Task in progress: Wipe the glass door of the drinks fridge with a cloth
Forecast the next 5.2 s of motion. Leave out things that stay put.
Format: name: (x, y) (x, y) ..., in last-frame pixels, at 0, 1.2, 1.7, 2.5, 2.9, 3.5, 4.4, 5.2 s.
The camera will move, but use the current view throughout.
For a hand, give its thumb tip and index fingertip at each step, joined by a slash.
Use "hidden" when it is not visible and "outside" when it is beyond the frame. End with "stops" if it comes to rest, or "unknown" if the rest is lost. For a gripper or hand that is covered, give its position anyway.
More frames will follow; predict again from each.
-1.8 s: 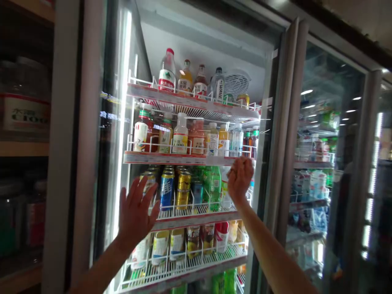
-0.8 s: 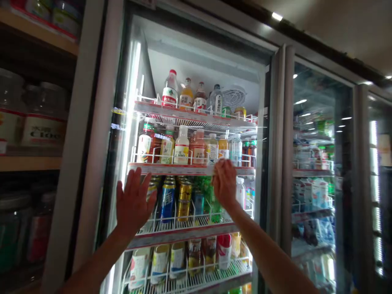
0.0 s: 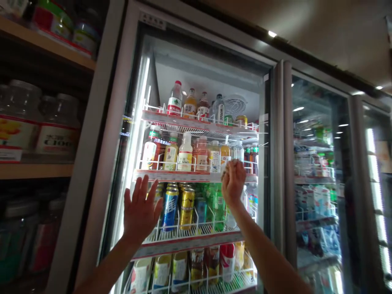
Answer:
small crumpled cloth: (227, 172) (252, 162) (242, 155) (226, 144) (198, 143) (215, 134) (230, 145) (236, 152)
left hand: (160, 198)/(157, 181) (166, 163)/(159, 145) (164, 163)/(160, 144) (164, 164)/(159, 144) (161, 164)/(158, 147) (151, 144)/(145, 127) (151, 144)/(145, 126) (182, 152)/(177, 135)
right hand: (224, 175)/(225, 161) (249, 162)/(245, 151) unknown

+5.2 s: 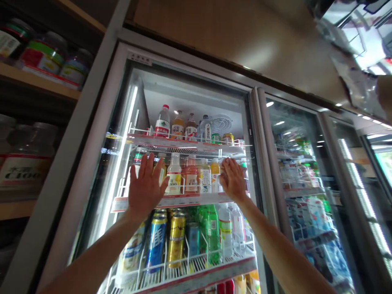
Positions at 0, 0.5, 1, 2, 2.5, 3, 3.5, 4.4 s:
small crumpled cloth: (224, 171) (228, 176) (231, 181) (163, 153) (109, 173) (101, 214) (144, 234) (203, 212)
left hand: (168, 176)/(163, 158) (168, 187)/(165, 168) (169, 189)/(166, 169) (113, 198)/(109, 176) (81, 200)/(76, 177) (65, 226)/(63, 198) (107, 231)/(105, 206) (166, 224)/(164, 202)

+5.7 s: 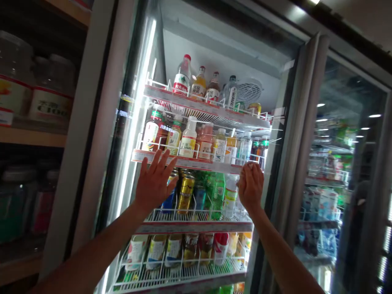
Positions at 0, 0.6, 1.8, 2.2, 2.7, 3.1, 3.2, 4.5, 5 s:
small crumpled cloth: (244, 173) (260, 172) (212, 168) (196, 166) (181, 150) (176, 164) (175, 174) (158, 212) (142, 218)
left hand: (178, 177)/(178, 157) (178, 176)/(178, 157) (176, 177)/(177, 158) (157, 173)/(155, 153) (158, 174)/(154, 153) (156, 175)/(154, 155) (154, 180)/(154, 160) (139, 203)/(144, 185) (121, 205)/(129, 188)
right hand: (240, 179)/(244, 165) (258, 177)/(262, 164) (209, 180)/(208, 165) (194, 176)/(191, 162) (178, 165)/(177, 149) (173, 180)/(170, 165) (172, 187)/(168, 172) (156, 224)/(151, 208) (141, 227)/(133, 215)

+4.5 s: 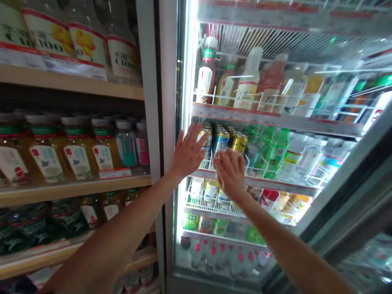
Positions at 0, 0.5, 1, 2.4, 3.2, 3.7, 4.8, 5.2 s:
small crumpled cloth: (220, 159) (206, 163) (205, 153) (291, 154) (316, 164) (342, 163) (356, 149) (342, 131)
left hand: (203, 150)/(208, 133) (191, 150)/(198, 134) (193, 143)/(194, 122) (222, 155)/(229, 139) (250, 169)/(258, 155) (250, 169)/(260, 154) (249, 169)/(260, 154) (247, 143)/(257, 121)
right hand: (218, 169)/(213, 156) (206, 169)/(199, 160) (208, 165)/(201, 155) (281, 168)/(294, 154) (305, 175)/(319, 162) (335, 172)/(352, 157) (349, 153)/(365, 136) (331, 139)/(345, 118)

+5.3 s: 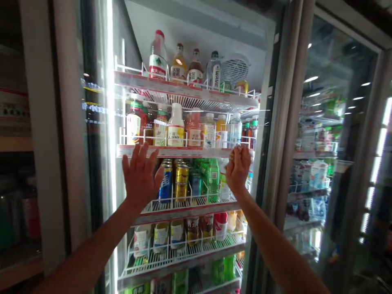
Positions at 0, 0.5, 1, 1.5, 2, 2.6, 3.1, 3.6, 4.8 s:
small crumpled cloth: (233, 158) (203, 161) (182, 161) (183, 157) (189, 143) (137, 146) (105, 171) (115, 140) (244, 122)
right hand: (230, 164)/(233, 150) (203, 169)/(201, 154) (184, 169)/(180, 154) (183, 167)/(180, 150) (184, 152)/(185, 136) (138, 153)/(130, 137) (104, 181)/(91, 167) (122, 148)/(109, 135) (244, 124)/(243, 114)

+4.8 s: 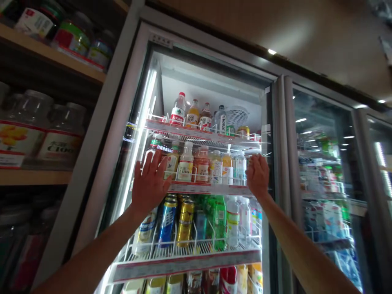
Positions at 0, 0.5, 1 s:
small crumpled cloth: (251, 163) (250, 148) (232, 133)
left hand: (173, 175)/(169, 156) (170, 171)/(168, 153) (161, 149)/(154, 133)
right hand: (251, 165)/(250, 156) (249, 148)/(247, 139) (228, 131)/(228, 121)

